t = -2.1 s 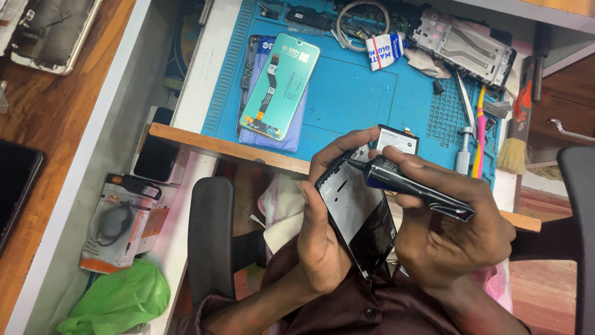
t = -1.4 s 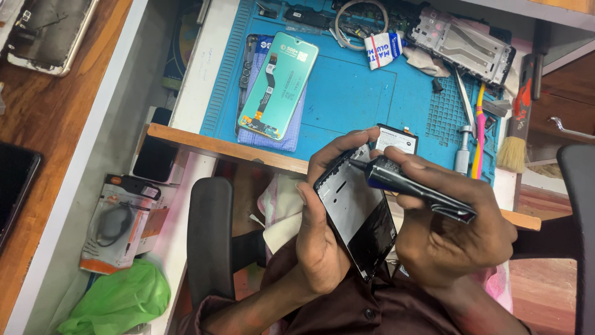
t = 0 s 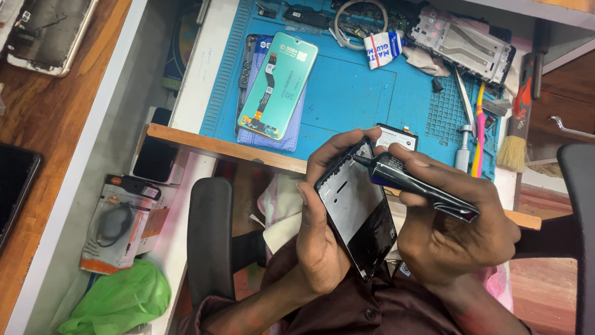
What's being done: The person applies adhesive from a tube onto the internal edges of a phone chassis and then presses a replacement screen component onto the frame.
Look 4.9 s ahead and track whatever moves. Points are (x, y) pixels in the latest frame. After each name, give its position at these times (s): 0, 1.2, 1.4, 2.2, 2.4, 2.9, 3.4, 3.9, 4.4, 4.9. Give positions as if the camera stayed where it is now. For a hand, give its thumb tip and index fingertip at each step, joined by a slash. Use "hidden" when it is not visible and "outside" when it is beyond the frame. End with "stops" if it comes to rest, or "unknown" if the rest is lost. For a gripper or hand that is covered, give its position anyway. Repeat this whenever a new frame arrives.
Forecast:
silver and black phone chassis: (358, 210) (347, 199) (347, 200) (335, 200) (339, 210) (347, 217) stops
black and blue adhesive tube: (419, 187) (457, 126) (445, 130) (402, 159) (424, 161) (404, 172) stops
left hand: (296, 184)/(355, 141) (268, 144)/(325, 110) (271, 142)/(325, 111) (256, 148)/(315, 112) (263, 155)/(338, 116) (278, 161)/(355, 126) (278, 163)/(357, 126) (280, 165)/(357, 129) stops
right hand: (413, 175)/(429, 164) (482, 124)/(462, 107) (471, 130)/(448, 114) (423, 156)/(399, 140) (424, 175)/(452, 129) (397, 172)/(406, 146) stops

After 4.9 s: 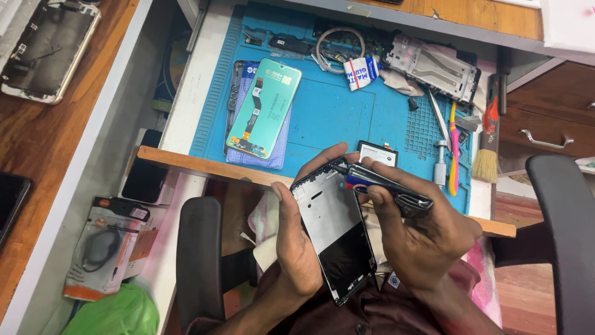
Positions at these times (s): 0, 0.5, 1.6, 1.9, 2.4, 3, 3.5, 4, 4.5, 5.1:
silver and black phone chassis: (334, 230) (335, 231) (333, 233) (333, 233) (332, 231) (333, 232) (332, 231) (331, 232) (322, 229) (325, 228)
black and blue adhesive tube: (385, 188) (387, 187) (386, 187) (389, 187) (394, 184) (394, 184) (392, 185) (392, 184) (413, 175) (399, 202)
left hand: (271, 185)/(341, 150) (271, 183)/(343, 150) (270, 188)/(339, 153) (270, 188)/(338, 154) (269, 182)/(340, 147) (270, 184)/(340, 148) (269, 186)/(338, 149) (267, 184)/(338, 146) (256, 187)/(313, 143) (263, 285)/(238, 189)
right hand: (374, 185)/(386, 163) (377, 185)/(388, 163) (377, 187)/(388, 166) (376, 187)/(389, 166) (383, 181)/(396, 160) (383, 182)/(396, 162) (381, 184)/(394, 163) (381, 182)/(395, 161) (418, 173)/(410, 159) (426, 209)/(392, 187)

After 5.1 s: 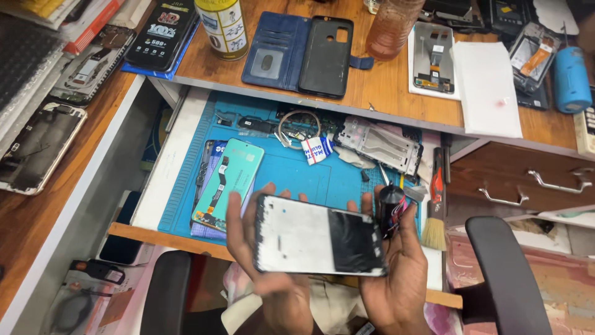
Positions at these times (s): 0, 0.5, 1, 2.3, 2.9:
silver and black phone chassis: (320, 237) (354, 240) (342, 234) (370, 215) (368, 217)
black and blue adhesive tube: (391, 210) (413, 153) (425, 152) (367, 232) (364, 234)
left hand: (260, 292)/(237, 203) (274, 200)/(327, 180) (323, 192)/(371, 159) (346, 184)/(395, 174) (345, 184)/(389, 177)
right hand: (416, 216)/(384, 197) (435, 156)/(399, 143) (452, 153)/(423, 144) (353, 241)/(364, 210) (349, 242)/(358, 212)

